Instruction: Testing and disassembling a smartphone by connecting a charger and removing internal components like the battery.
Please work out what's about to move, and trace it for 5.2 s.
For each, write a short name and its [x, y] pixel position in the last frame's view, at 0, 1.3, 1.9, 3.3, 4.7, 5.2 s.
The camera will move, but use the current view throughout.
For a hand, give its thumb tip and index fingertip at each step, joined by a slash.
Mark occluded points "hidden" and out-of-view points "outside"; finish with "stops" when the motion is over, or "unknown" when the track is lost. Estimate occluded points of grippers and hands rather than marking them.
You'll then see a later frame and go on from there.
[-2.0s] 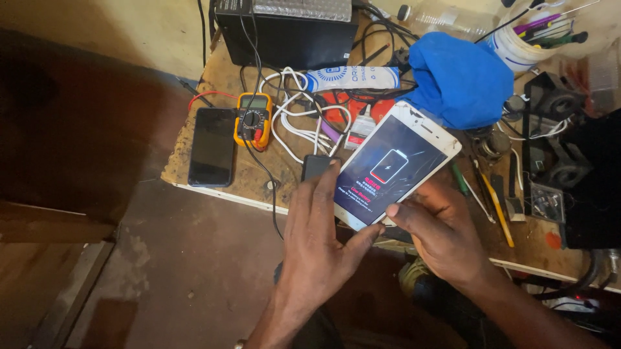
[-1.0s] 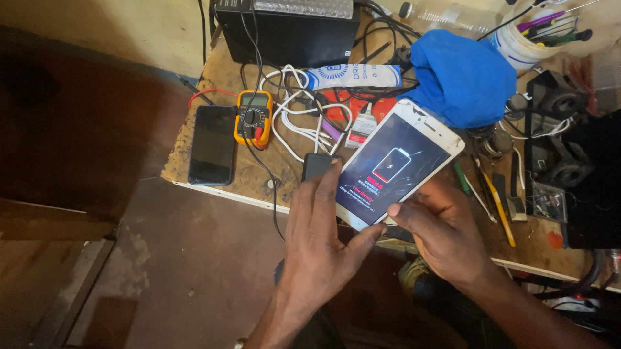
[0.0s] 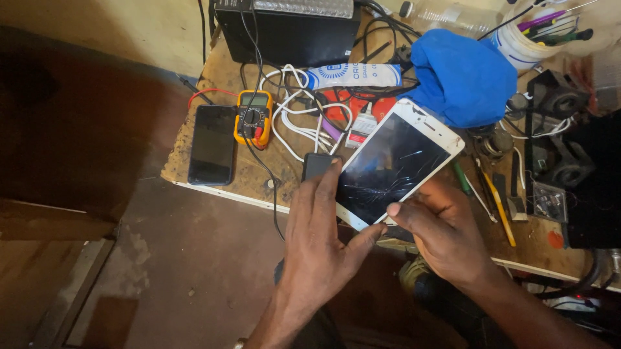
white smartphone with cracked screen: [393, 167] [391, 166] [392, 166] [393, 167] [376, 179] [375, 180]
right hand: [391, 206]/[380, 167] [389, 202]/[377, 163] [391, 203]/[381, 167] [391, 206]/[380, 173] [378, 227]/[363, 206] [377, 225]/[362, 202]

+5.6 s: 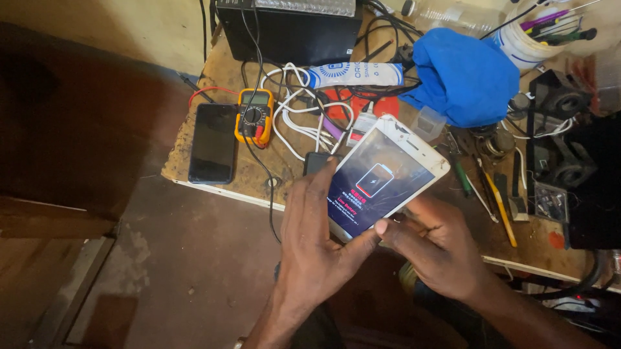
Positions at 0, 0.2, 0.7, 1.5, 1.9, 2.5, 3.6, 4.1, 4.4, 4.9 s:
left hand: [385, 227]/[333, 160] [384, 226]/[331, 160] [385, 225]/[332, 159] [386, 225]/[334, 160] [387, 225]/[335, 157] [384, 223]/[334, 158] [374, 232]/[340, 158] stops
right hand: [380, 224]/[364, 197] [381, 225]/[365, 199] [381, 224]/[366, 201] [381, 225]/[367, 206] [384, 223]/[370, 192] [382, 223]/[369, 191] [379, 230]/[363, 208] [379, 231]/[365, 215] [378, 231]/[364, 213] [378, 231]/[365, 210]

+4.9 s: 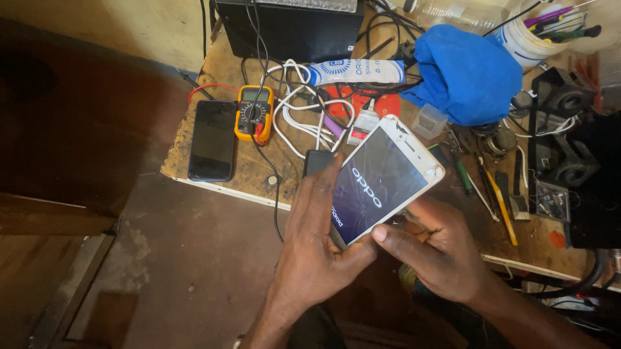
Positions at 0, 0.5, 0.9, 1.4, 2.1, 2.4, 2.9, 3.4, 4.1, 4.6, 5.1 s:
white smartphone with cracked screen: [378, 180] [378, 181] [378, 181] [377, 182] [378, 181] [376, 181] [384, 192] [381, 191] [382, 189] [381, 189] [358, 189]
left hand: [374, 230]/[340, 156] [375, 229]/[339, 158] [376, 228]/[339, 156] [375, 229]/[339, 156] [375, 231]/[342, 157] [378, 235]/[356, 162] [380, 247]/[365, 169] [384, 247]/[357, 166] [385, 243]/[362, 166] [386, 243]/[357, 163] [340, 236]/[361, 172]
right hand: [379, 231]/[366, 209] [379, 232]/[365, 209] [378, 231]/[364, 212] [378, 231]/[363, 205] [378, 233]/[365, 208] [403, 222]/[394, 217] [402, 227]/[403, 225] [397, 226]/[401, 227] [398, 227]/[404, 227] [400, 224]/[398, 226] [369, 262]/[354, 218]

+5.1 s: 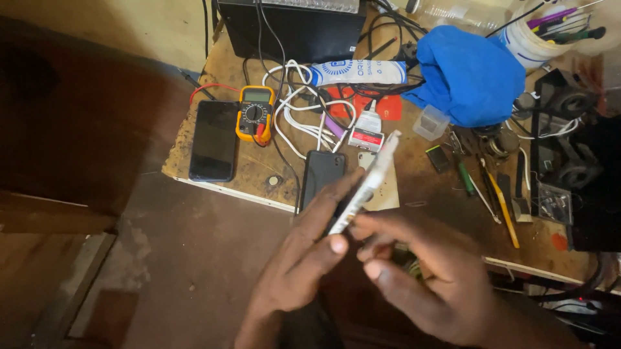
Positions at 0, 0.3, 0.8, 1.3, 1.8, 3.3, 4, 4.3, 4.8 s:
white smartphone with cracked screen: [361, 191] [349, 201] [351, 202] [352, 204] [372, 205] [376, 190] stops
left hand: [343, 238]/[364, 173] [313, 226]/[360, 209] [314, 222]/[357, 208] [315, 224]/[359, 215] [359, 247]/[376, 183] [379, 245]/[348, 164] [380, 242]/[346, 166] [382, 242]/[345, 165] [386, 242]/[349, 165]
right hand: [371, 264]/[357, 220] [363, 270]/[352, 216] [364, 272]/[353, 217] [364, 272]/[353, 220] [383, 243]/[376, 233] [397, 227]/[402, 232] [397, 221]/[399, 227] [400, 220]/[403, 224] [400, 219]/[405, 221]

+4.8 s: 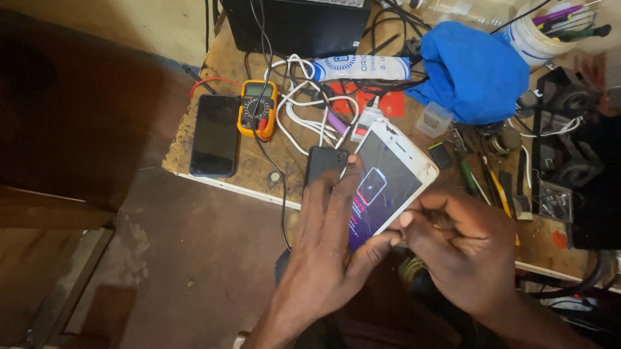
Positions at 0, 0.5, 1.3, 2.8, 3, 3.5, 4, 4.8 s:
left hand: [393, 238]/[356, 160] [392, 241]/[357, 162] [395, 242]/[367, 167] [394, 241]/[361, 164] [396, 241]/[363, 164] [396, 244]/[361, 163] stops

